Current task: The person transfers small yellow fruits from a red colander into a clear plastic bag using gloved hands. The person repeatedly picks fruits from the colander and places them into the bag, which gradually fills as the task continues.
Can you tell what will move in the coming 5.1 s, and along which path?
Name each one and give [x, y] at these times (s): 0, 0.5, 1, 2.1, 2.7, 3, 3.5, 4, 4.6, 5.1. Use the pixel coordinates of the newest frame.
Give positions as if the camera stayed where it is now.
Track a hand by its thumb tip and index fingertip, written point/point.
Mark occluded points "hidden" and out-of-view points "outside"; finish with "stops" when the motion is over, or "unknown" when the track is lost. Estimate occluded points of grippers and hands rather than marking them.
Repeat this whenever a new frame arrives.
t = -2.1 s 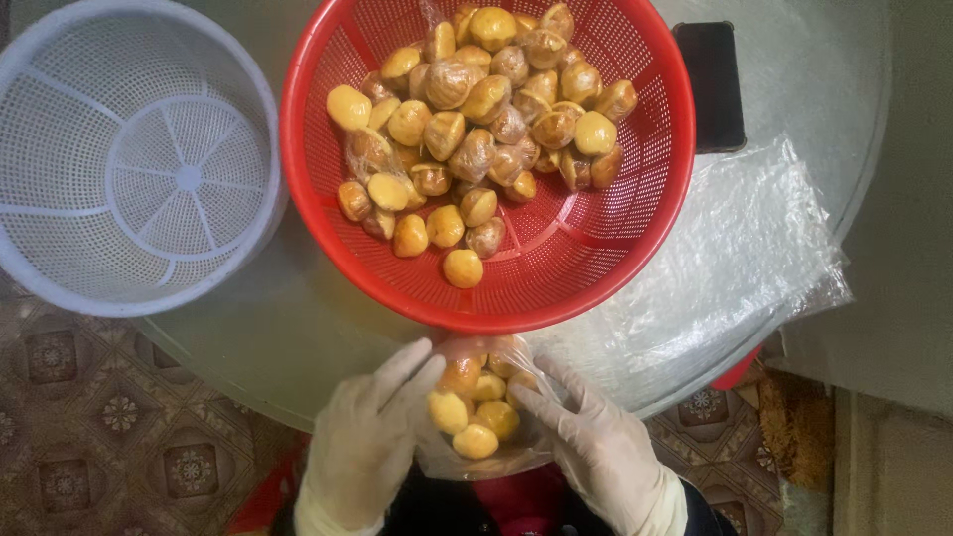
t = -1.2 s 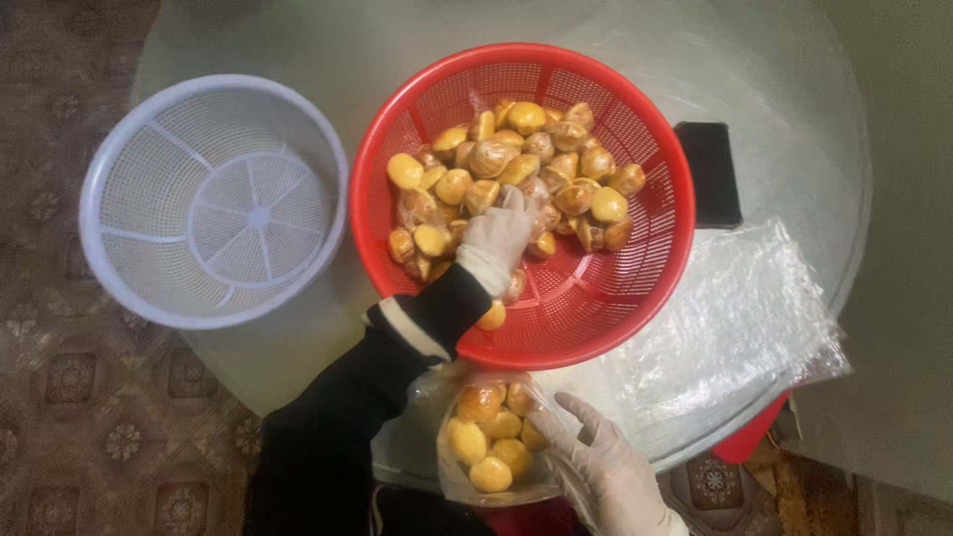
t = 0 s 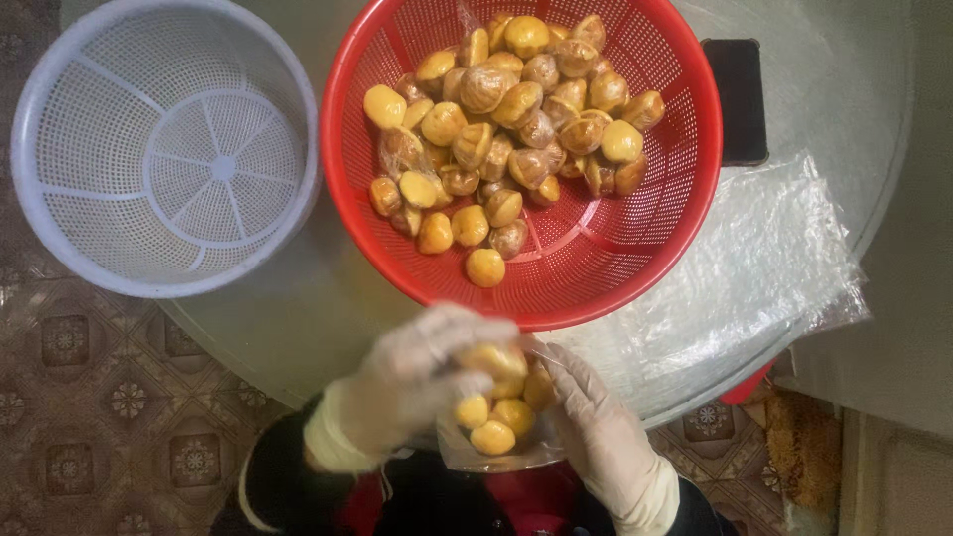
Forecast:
clear plastic bag: [499, 417] [520, 432] [523, 430] [528, 415] [488, 396] [484, 395] [480, 391] [494, 404] [503, 376] [500, 375]
small yellow fruit: [503, 205] [503, 205] [503, 205] [503, 205] [503, 205] [503, 205] [502, 255] [501, 322] [517, 365] hidden
left hand: [488, 379]/[506, 346] [519, 374]/[529, 354] [498, 377]/[505, 349] [516, 372]/[514, 340] [441, 310]/[465, 286] [477, 238]/[483, 235] [499, 192]/[500, 189] [499, 346]/[511, 297] [516, 400]/[520, 396] [509, 398]/[512, 388]
right hand: [553, 391]/[538, 345] [556, 408]/[539, 354] [554, 412]/[534, 357] [550, 397]/[536, 346] [548, 372]/[541, 349] [551, 416]/[526, 364] [550, 416]/[525, 363] [551, 412]/[538, 352] [556, 405]/[537, 356] [554, 403]/[536, 357]

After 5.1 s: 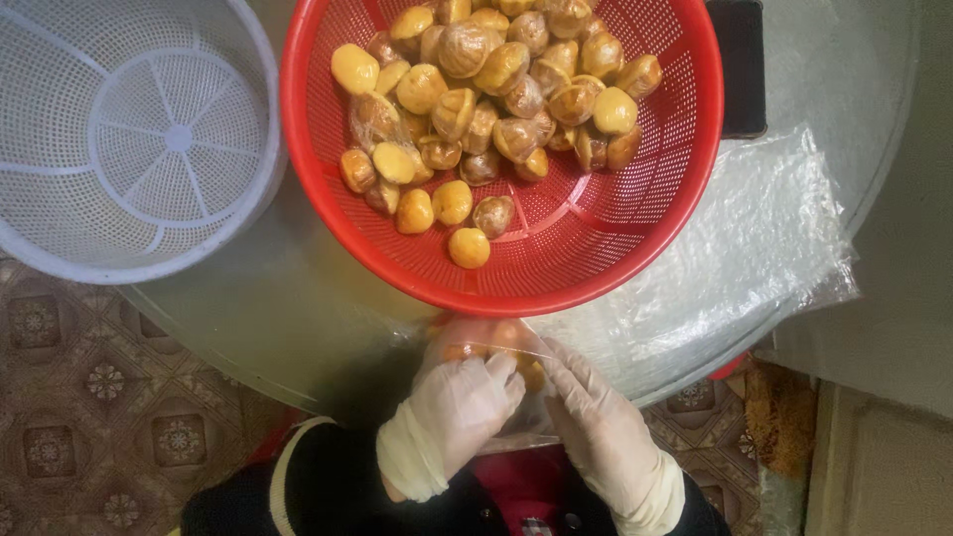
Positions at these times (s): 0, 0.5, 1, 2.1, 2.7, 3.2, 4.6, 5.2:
clear plastic bag: [494, 369] [498, 382] [479, 367] [478, 365] [474, 366] [473, 369] [480, 377] [476, 377]
left hand: [504, 392]/[508, 382] [493, 386]/[493, 385] [531, 411]/[522, 397] [513, 412]/[505, 374] [505, 408]/[509, 362] [499, 404]/[507, 365] stops
right hand: [551, 399]/[533, 352] [552, 405]/[529, 356] [549, 402]/[531, 353] [547, 394]/[543, 359] [553, 401]/[530, 364] [553, 451]/[530, 423] [532, 480]/[497, 449] [526, 490]/[489, 454]

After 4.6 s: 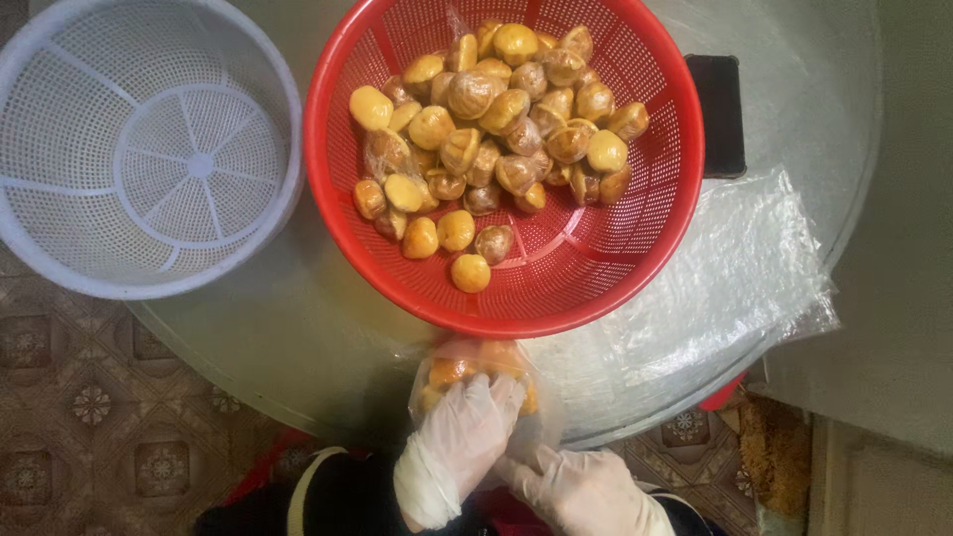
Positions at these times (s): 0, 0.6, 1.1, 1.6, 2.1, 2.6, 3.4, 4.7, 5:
clear plastic bag: [484, 390] [481, 390] [482, 390] [483, 390] [499, 397] [479, 409] [480, 408] [471, 395] [471, 390]
small yellow-orange fruit: [420, 238] [420, 238] [420, 238] [420, 238] [420, 238] hidden hidden [536, 408] [539, 405]
left hand: [497, 415]/[511, 378] [498, 415]/[510, 383] [499, 413]/[509, 387] [501, 413]/[506, 393] [494, 428]/[495, 420] [460, 227]/[461, 227] [470, 232]/[467, 233] [522, 421]/[539, 389] [519, 427]/[534, 407]
right hand: [534, 490]/[501, 460] [530, 499]/[494, 464] [554, 486]/[523, 459] [557, 485]/[540, 464] [555, 488]/[536, 465] [545, 482]/[530, 460] [555, 484]/[535, 466] [563, 477]/[527, 453] [564, 471]/[531, 451]

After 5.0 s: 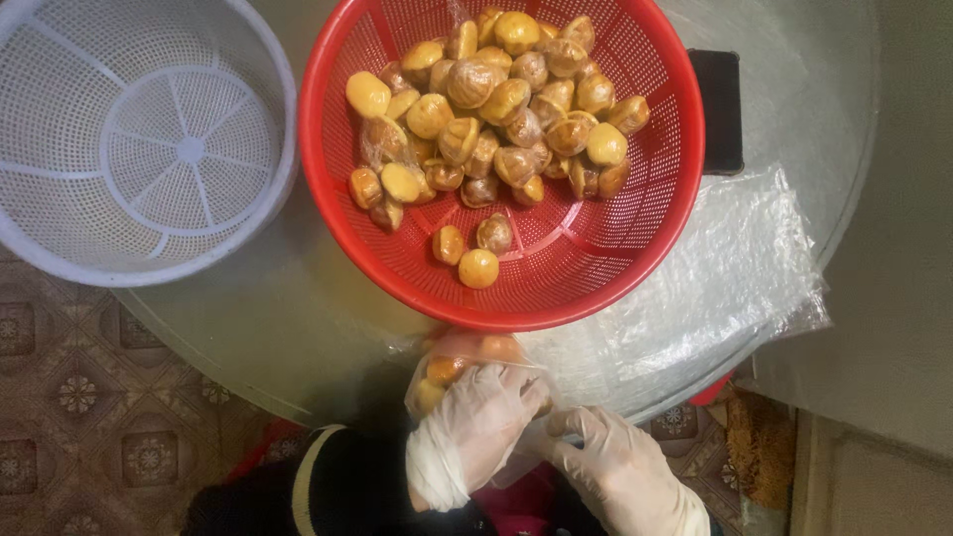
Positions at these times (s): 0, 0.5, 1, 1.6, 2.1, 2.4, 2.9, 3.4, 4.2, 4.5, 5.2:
left hand: [522, 424]/[538, 404] [522, 419]/[533, 402] [515, 419]/[532, 396] [509, 408]/[517, 391] [502, 405]/[505, 393] [504, 404]/[512, 384] [504, 406]/[516, 377] [505, 399]/[516, 370] [522, 413]/[523, 373] [515, 411]/[517, 373] [515, 468]/[507, 428]
right hand: [566, 468]/[534, 448] [566, 472]/[540, 458] [568, 473]/[551, 457] [564, 473]/[535, 453] [554, 475]/[537, 450] [560, 458]/[544, 435] [550, 451]/[540, 434] [552, 449]/[546, 437] [556, 463]/[533, 450] stops

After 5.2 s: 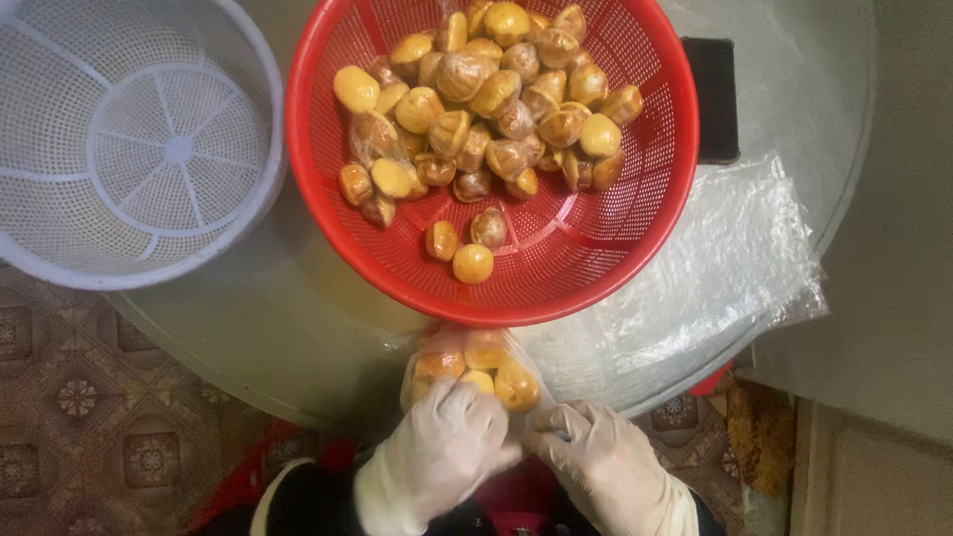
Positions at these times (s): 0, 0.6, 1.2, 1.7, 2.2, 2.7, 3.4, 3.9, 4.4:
clear plastic bag: [476, 384] [474, 397] [473, 397] [481, 392] [487, 397] [492, 400] [486, 394] [473, 388] [471, 388]
small yellow fruit: [390, 177] [390, 177] [390, 177] [390, 177] [390, 177] [405, 202] [506, 240] [484, 421] [496, 432]
left hand: [509, 461]/[500, 421] [458, 493]/[472, 456] [462, 468]/[473, 433] [473, 483]/[480, 445] [483, 477]/[491, 441] [496, 490]/[494, 449] [485, 480]/[493, 446] [480, 492]/[493, 451] [484, 491]/[492, 450]
right hand: [552, 463]/[530, 444] [549, 454]/[527, 438] [550, 459]/[525, 444] [522, 270]/[499, 259] [472, 217]/[456, 203] [400, 229]/[394, 195] [502, 268]/[474, 217] [500, 441]/[473, 419] [498, 424]/[487, 415]

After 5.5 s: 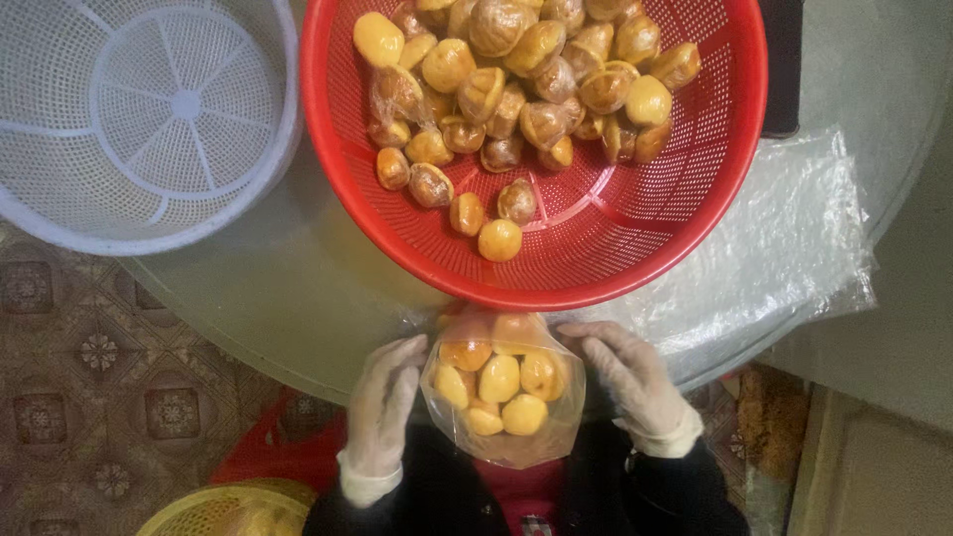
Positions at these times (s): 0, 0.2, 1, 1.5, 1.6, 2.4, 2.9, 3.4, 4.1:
left hand: [410, 373]/[416, 341] [420, 375]/[428, 336] [440, 364]/[440, 328] [444, 365]/[436, 333] [442, 366]/[434, 334] [423, 420]/[411, 410] [435, 433]/[416, 410] [460, 494]/[475, 472] [452, 494]/[465, 472]
right hand: [589, 347]/[565, 334] [574, 348]/[553, 343] [569, 350]/[561, 333] [559, 350]/[553, 342] [556, 350]/[554, 344] [606, 411]/[633, 378] [590, 440]/[601, 391] [611, 482]/[555, 454] [635, 507]/[584, 471]

